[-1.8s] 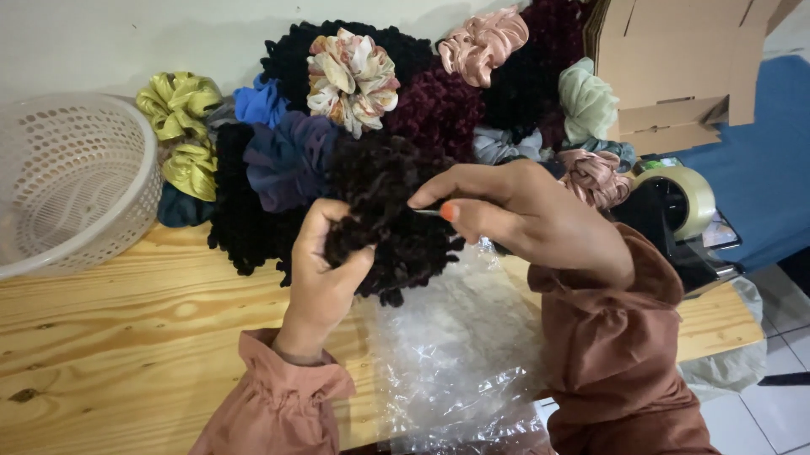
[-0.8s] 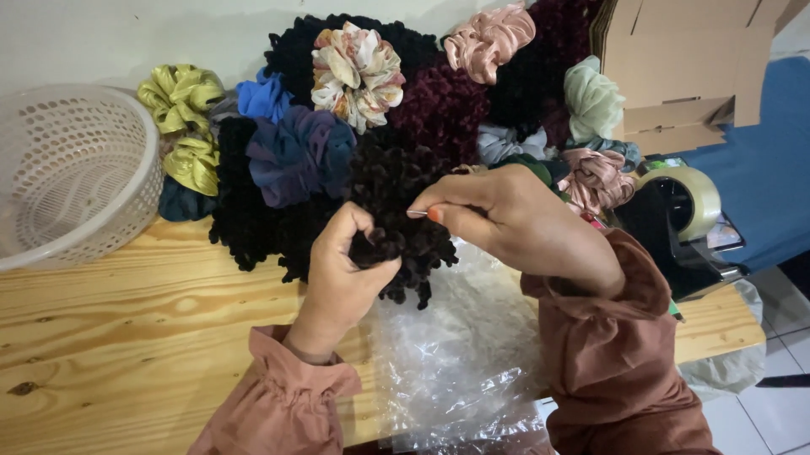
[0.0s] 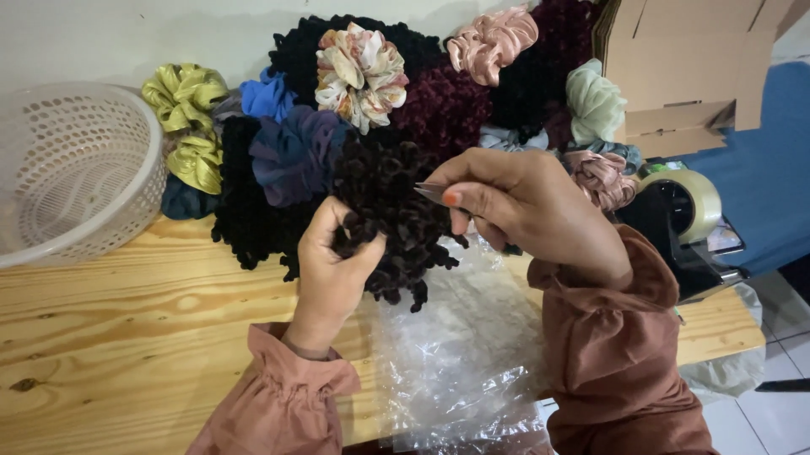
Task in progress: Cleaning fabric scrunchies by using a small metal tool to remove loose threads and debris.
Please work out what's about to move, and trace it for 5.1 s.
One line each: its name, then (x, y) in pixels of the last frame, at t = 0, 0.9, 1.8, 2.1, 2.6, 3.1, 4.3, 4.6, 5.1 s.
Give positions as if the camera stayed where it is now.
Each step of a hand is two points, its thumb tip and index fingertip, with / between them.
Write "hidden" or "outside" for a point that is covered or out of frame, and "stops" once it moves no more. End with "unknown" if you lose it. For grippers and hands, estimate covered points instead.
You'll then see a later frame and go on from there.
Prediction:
dark brown ruffled scrunchie: (392, 221) (389, 218) (393, 220) (395, 220) (398, 225) (396, 228) (402, 230) (391, 228) (331, 227)
small metal thread snips: (433, 192) (427, 200) (427, 201) (421, 208) (416, 205) (418, 212) (429, 200) (405, 204) (376, 254)
left hand: (378, 230)/(350, 244) (383, 236)/(335, 165) (380, 240)/(360, 208) (381, 240)/(365, 219) (393, 247)/(380, 236) (376, 216)/(356, 243) (385, 234)/(377, 222) (336, 198)/(329, 239) (297, 254)/(295, 218)
right hand: (451, 192)/(427, 185) (441, 206)/(421, 201) (443, 202)/(411, 193) (431, 204)/(410, 208) (430, 203)/(405, 201) (432, 207)/(412, 209) (443, 196)/(416, 197) (421, 208)/(386, 192) (393, 260)/(350, 239)

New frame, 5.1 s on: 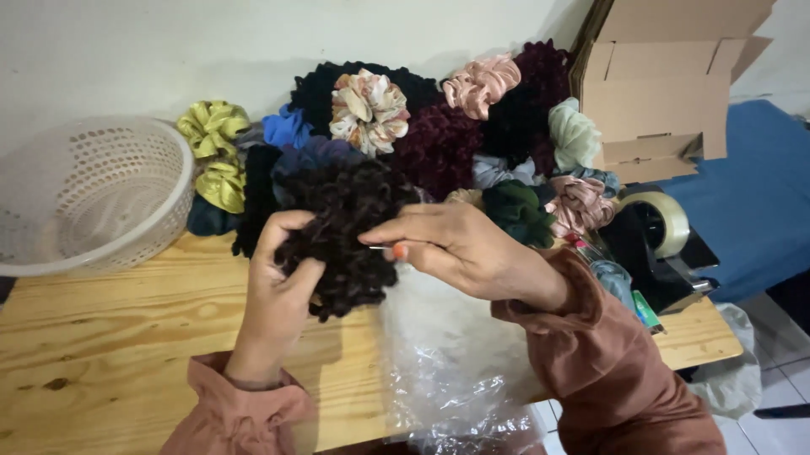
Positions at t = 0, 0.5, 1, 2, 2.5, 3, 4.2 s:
small metal thread snips: (385, 248) (365, 244) (353, 248) (367, 238) (373, 230) (371, 234) (378, 239)
left hand: (314, 257)/(314, 226) (343, 252)/(308, 241) (338, 267)/(310, 259) (343, 264)/(329, 258) (345, 271)/(313, 214) (346, 271)/(353, 247) (357, 277)/(356, 236)
right hand: (398, 251)/(363, 237) (376, 242)/(343, 232) (364, 238)/(339, 241) (380, 237)/(352, 234) (387, 228)/(360, 225) (382, 224)/(353, 231) (392, 239)/(366, 232)

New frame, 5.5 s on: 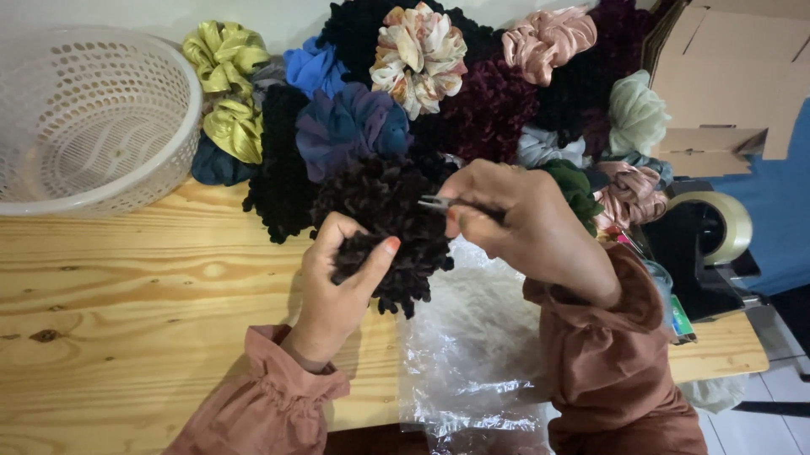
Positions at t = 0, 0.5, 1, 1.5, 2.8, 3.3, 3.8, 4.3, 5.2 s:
small metal thread snips: (439, 203) (428, 223) (432, 224) (427, 244) (424, 219) (434, 217) (434, 214) (432, 223) (422, 233)
left hand: (393, 243)/(363, 256) (390, 252)/(368, 257) (389, 251)/(368, 252) (390, 258)/(383, 223) (400, 259)/(375, 258) (383, 261)/(365, 253) (379, 264)/(396, 245) (394, 260)/(364, 271) (370, 257)/(383, 234)
right hand: (450, 211)/(440, 202) (444, 229)/(415, 218) (445, 224)/(421, 219) (442, 247)/(404, 222) (436, 218)/(413, 213) (457, 229)/(413, 205) (446, 210)/(422, 210) (455, 233)/(413, 214) (445, 237)/(407, 216)

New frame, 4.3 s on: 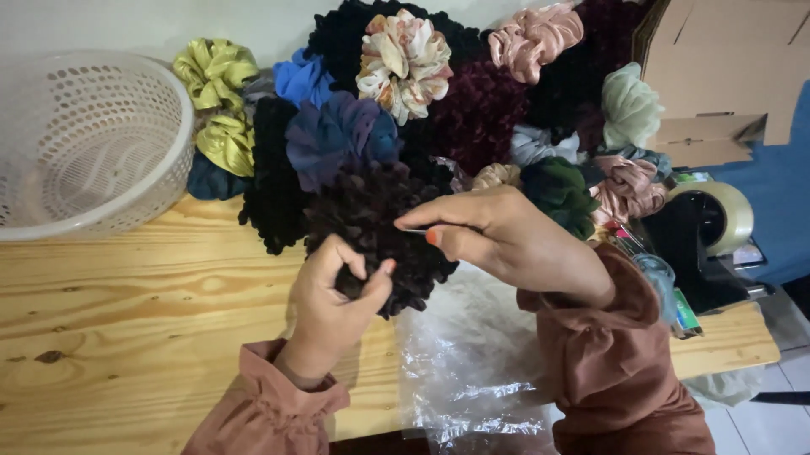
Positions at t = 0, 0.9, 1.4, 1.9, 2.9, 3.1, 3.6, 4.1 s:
small metal thread snips: (418, 230) (410, 241) (437, 213) (412, 259) (436, 212) (415, 244) (428, 219) (419, 223)
left hand: (386, 268)/(356, 281) (361, 266)/(373, 243) (366, 268)/(381, 258) (376, 262)/(351, 247) (366, 266)/(368, 261) (366, 265)/(335, 202) (373, 275)/(370, 246) (368, 267)/(346, 264)
right hand: (439, 240)/(399, 221) (431, 243)/(395, 224) (451, 218)/(421, 188) (425, 259)/(396, 236) (457, 227)/(415, 194) (428, 246)/(395, 220) (446, 227)/(413, 209) (435, 224)/(406, 214)

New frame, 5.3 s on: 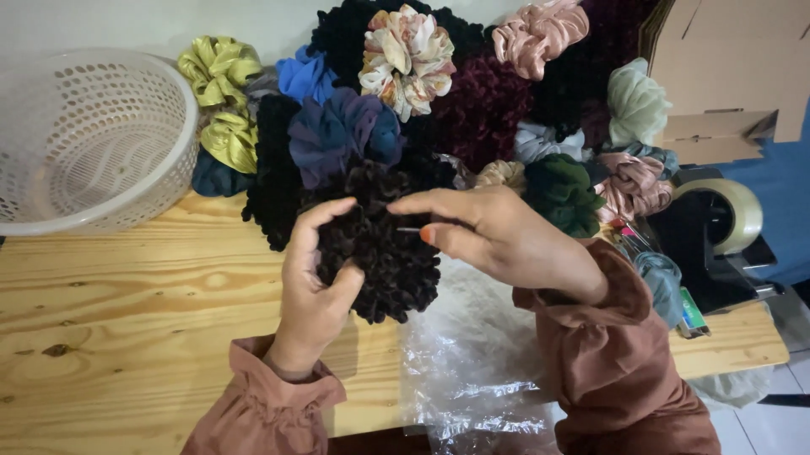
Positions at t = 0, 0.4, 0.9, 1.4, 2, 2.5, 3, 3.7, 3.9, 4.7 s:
dark brown ruffled scrunchie: (378, 244) (380, 248) (364, 238) (377, 247) (385, 250) (376, 240) (373, 258) (367, 236) (366, 232) (377, 235)
small metal thread snips: (413, 230) (411, 222) (422, 218) (409, 237) (430, 211) (412, 219) (404, 269) (414, 253) (416, 261) (419, 224)
left hand: (351, 259)/(348, 205) (383, 252)/(361, 263) (338, 236)/(327, 239) (358, 255)/(347, 195) (359, 277)/(381, 251) (360, 254)/(353, 240) (354, 247)/(345, 203) (369, 280)/(350, 236) (376, 276)/(361, 245) (379, 272)/(365, 274)
right hand: (424, 232)/(390, 208) (423, 227)/(396, 202) (438, 220)/(410, 210) (426, 240)/(391, 215) (455, 220)/(409, 198) (427, 223)/(390, 197) (417, 271)/(380, 241) (431, 258)/(392, 234) (431, 264)/(392, 239) (438, 231)/(406, 214)

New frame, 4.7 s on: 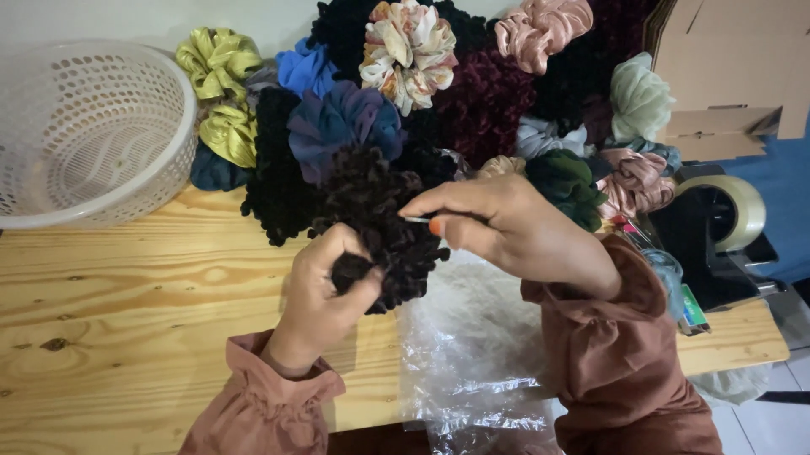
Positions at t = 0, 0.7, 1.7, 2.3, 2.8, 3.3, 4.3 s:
dark brown ruffled scrunchie: (377, 231) (382, 241) (388, 245) (382, 243) (387, 247) (381, 244) (383, 252)
small metal thread snips: (420, 220) (436, 212) (429, 220) (430, 208) (423, 217) (424, 217) (414, 226)
left hand: (379, 269)/(365, 270) (362, 260)/(346, 269) (366, 254)/(361, 259) (367, 250)/(345, 258) (368, 260)/(349, 228) (358, 257)/(368, 226) (374, 256)/(346, 257)
right hand: (439, 227)/(407, 210) (451, 218)/(414, 201) (442, 227)/(410, 206) (449, 204)/(417, 200) (443, 224)/(401, 210) (443, 210)/(412, 213) (428, 227)/(400, 223)

